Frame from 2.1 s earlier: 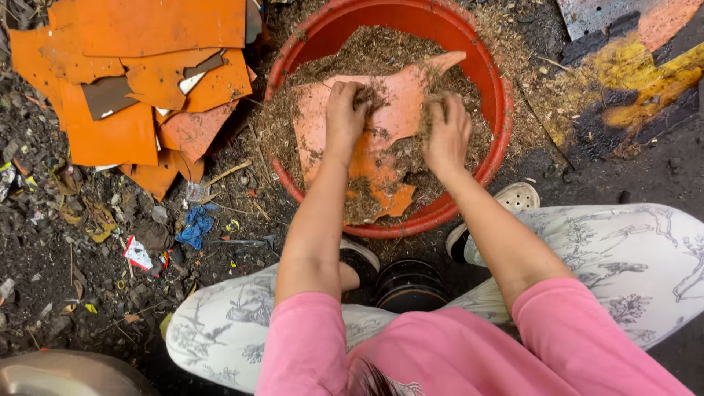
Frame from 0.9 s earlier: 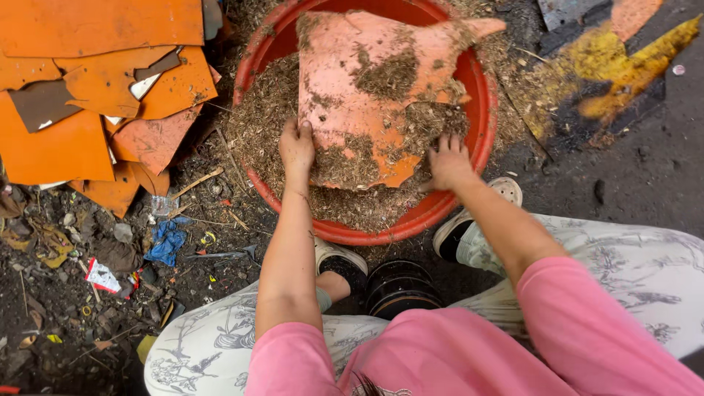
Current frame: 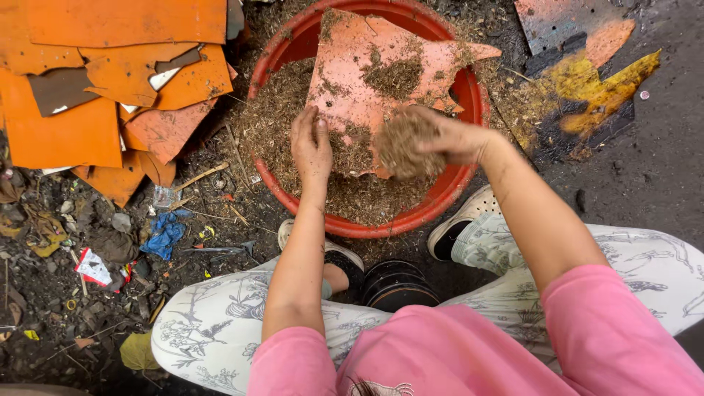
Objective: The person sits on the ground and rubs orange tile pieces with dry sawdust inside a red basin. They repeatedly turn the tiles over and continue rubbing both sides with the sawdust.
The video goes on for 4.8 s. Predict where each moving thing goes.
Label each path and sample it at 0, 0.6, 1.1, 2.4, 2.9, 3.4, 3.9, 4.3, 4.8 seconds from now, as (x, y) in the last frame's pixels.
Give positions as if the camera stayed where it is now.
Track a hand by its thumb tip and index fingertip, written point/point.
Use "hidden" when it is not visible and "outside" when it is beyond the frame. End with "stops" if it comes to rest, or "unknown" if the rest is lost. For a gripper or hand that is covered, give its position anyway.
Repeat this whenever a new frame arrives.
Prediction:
orange tile piece with a pointed tail: (380, 88) (379, 89) (350, 70) (369, 98) (377, 102) (370, 98) (378, 96) (380, 98) (371, 91)
dry sawdust: (405, 145) (354, 100) (337, 105) (390, 109) (393, 137) (388, 154) (366, 134) (366, 147) (389, 138)
left hand: (320, 122)/(314, 110) (359, 137)/(349, 107) (349, 151)/(330, 135) (401, 132)/(402, 118) (389, 136)/(390, 126) (374, 161)/(374, 149) (338, 86)/(340, 77) (316, 88)/(311, 79) (387, 97)/(391, 91)
right hand: (416, 147)/(404, 108) (372, 134)/(373, 107) (339, 122)/(337, 114) (436, 93)/(449, 89) (441, 113)/(455, 114) (441, 118)/(455, 119) (442, 113)/(455, 117) (439, 116)/(451, 119) (440, 118)/(451, 119)

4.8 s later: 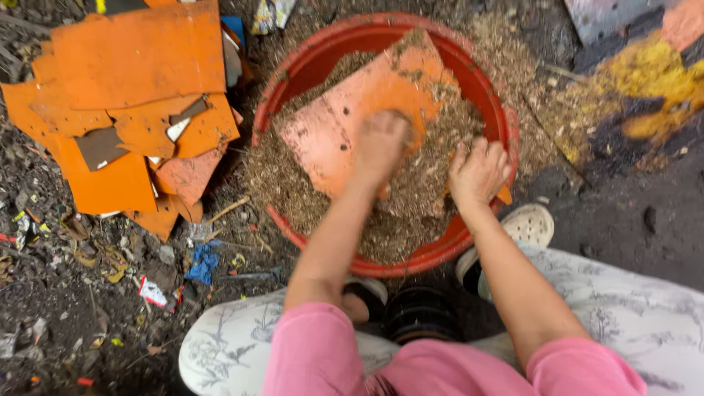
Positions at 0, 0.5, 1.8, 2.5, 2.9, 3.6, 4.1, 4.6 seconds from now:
orange tile piece with a pointed tail: (380, 121) (377, 125) (375, 124) (378, 124) (385, 122) (378, 126) (403, 129) (409, 122)
dry sawdust: (401, 171) (402, 185) (400, 185) (370, 208) (382, 186) (393, 213) (334, 237) (334, 237)
left hand: (397, 126)/(401, 119) (411, 147)/(411, 138) (429, 157)/(433, 146) (350, 172)/(344, 165) (372, 68)/(371, 60) (427, 190)/(432, 177) (375, 220)/(370, 198) (367, 213)/(349, 195)
right hand: (460, 144)/(475, 142) (462, 142)/(477, 142) (466, 144)/(477, 145) (466, 145)/(479, 142) (464, 142)/(474, 140) (454, 151)/(462, 134) (393, 205)/(395, 175) (448, 163)/(475, 138)

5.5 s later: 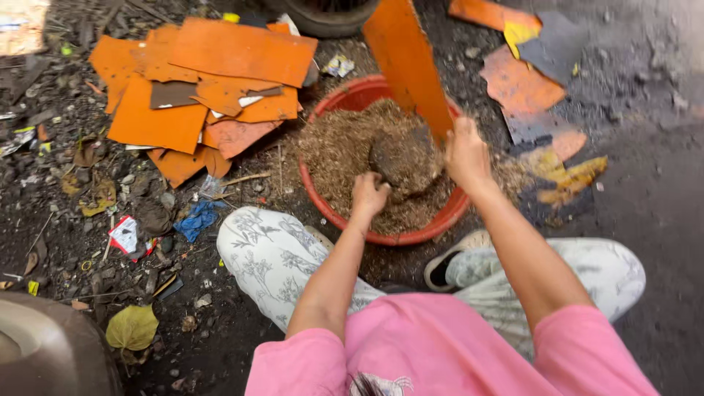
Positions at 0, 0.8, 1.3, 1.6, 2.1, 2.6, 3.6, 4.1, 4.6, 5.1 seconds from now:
orange tile piece with a pointed tail: (407, 57) (414, 88) (423, 95) (360, 138) (267, 55) stops
orange tile piece with black stains: (521, 84) (521, 84) (521, 84) (521, 84) (521, 84) (521, 84) (527, 78) (533, 79) (516, 56) (442, 87)
left hand: (390, 181)/(380, 171) (411, 163)/(404, 154) (399, 166)/(389, 169) (395, 187)/(391, 180) (320, 72)/(301, 70) (453, 120)/(441, 115) (431, 146)/(423, 138) (431, 144)/(424, 135) (435, 142)/(427, 133) (372, 120)/(369, 121)
right hand: (452, 132)/(456, 125) (456, 161)/(463, 154) (457, 168)/(462, 157) (418, 174)/(416, 171) (369, 73)/(374, 64) (453, 113)/(436, 119) (494, 91)/(495, 92) (498, 85)/(501, 86) (496, 78)/(498, 77) (444, 128)/(446, 126)

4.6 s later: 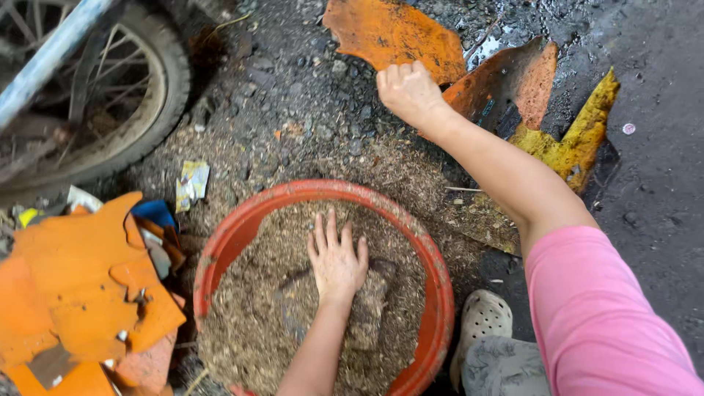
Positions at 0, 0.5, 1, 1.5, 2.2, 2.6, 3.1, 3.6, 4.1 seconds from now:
orange tile piece with black stains: (396, 37) (310, 232) (332, 310) (335, 333) (348, 338) (348, 338) (348, 338) (348, 338) (341, 330)
dry sawdust: (313, 297) (313, 297) (313, 297) (313, 297) (298, 240) (308, 244) (289, 231) (295, 257) (322, 281)
left hand: (362, 240)/(346, 223) (255, 327)/(260, 294) (305, 348)/(289, 341) (283, 363)/(267, 361) (281, 283)/(281, 256) (280, 305)/(285, 265) (272, 260)/(261, 239) (282, 306)/(268, 274) (326, 336)/(291, 310)
right hand: (389, 83)/(391, 81) (356, 269)/(355, 272) (360, 377)/(362, 371) (342, 324)/(342, 321) (301, 273)/(278, 250) (325, 268)/(311, 228) (298, 248)/(277, 219) (296, 321)/(291, 254) (347, 315)/(340, 281)

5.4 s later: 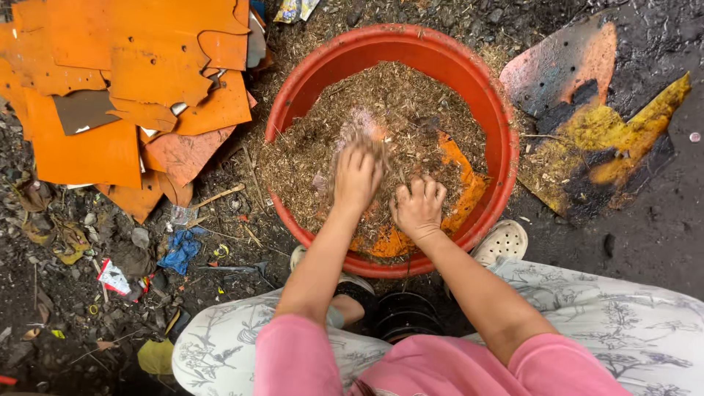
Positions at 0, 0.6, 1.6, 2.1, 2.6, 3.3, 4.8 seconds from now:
orange tile piece with black stains: (401, 181) (404, 175) (388, 147) (394, 150) (389, 148) (393, 149) (400, 145)
dry sawdust: (380, 154) (382, 159) (380, 137) (389, 159) (391, 154) (382, 146) (366, 170)
left hand: (379, 162)/(372, 151) (350, 132)/(342, 127) (410, 189)/(382, 163) (403, 192)/(384, 163) (397, 194)/(397, 153) (401, 201)/(399, 160) (360, 163)/(355, 144)
right hand: (394, 199)/(403, 192) (394, 195)/(403, 187) (388, 103)/(389, 83) (426, 119)/(439, 102) (433, 128)/(442, 119) (390, 94)/(381, 79) (410, 173)/(408, 140)

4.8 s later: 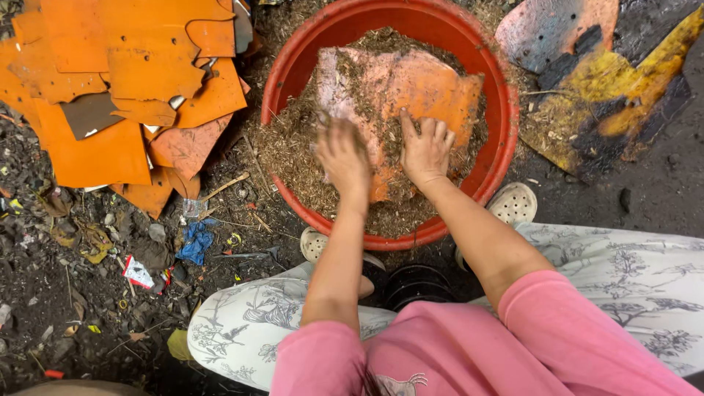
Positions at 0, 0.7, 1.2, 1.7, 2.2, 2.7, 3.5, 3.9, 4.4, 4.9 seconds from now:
orange tile piece with black stains: (396, 116) (395, 112) (393, 115) (377, 111) (379, 102) (386, 102) (391, 107) (404, 116) (411, 112) (409, 107)
dry sawdust: (363, 143) (360, 148) (368, 153) (369, 139) (377, 133) (380, 141) (371, 132) (365, 137) (363, 133) (365, 144)
left hand: (357, 137)/(350, 117) (359, 159)/(368, 134) (358, 167)/(372, 140) (386, 194)/(338, 151) (399, 180)/(342, 141) (403, 174)/(346, 136) (401, 172)/(351, 127) (396, 164)/(356, 109) (367, 141)/(365, 114) (347, 139)/(339, 109)
right hand: (409, 143)/(404, 110) (416, 148)/(407, 115) (414, 146)/(407, 113) (361, 137)/(371, 108) (383, 140)/(383, 111) (420, 145)/(424, 117) (411, 111)/(404, 68) (423, 121)/(431, 85) (411, 169)/(420, 121) (419, 167)/(422, 121)

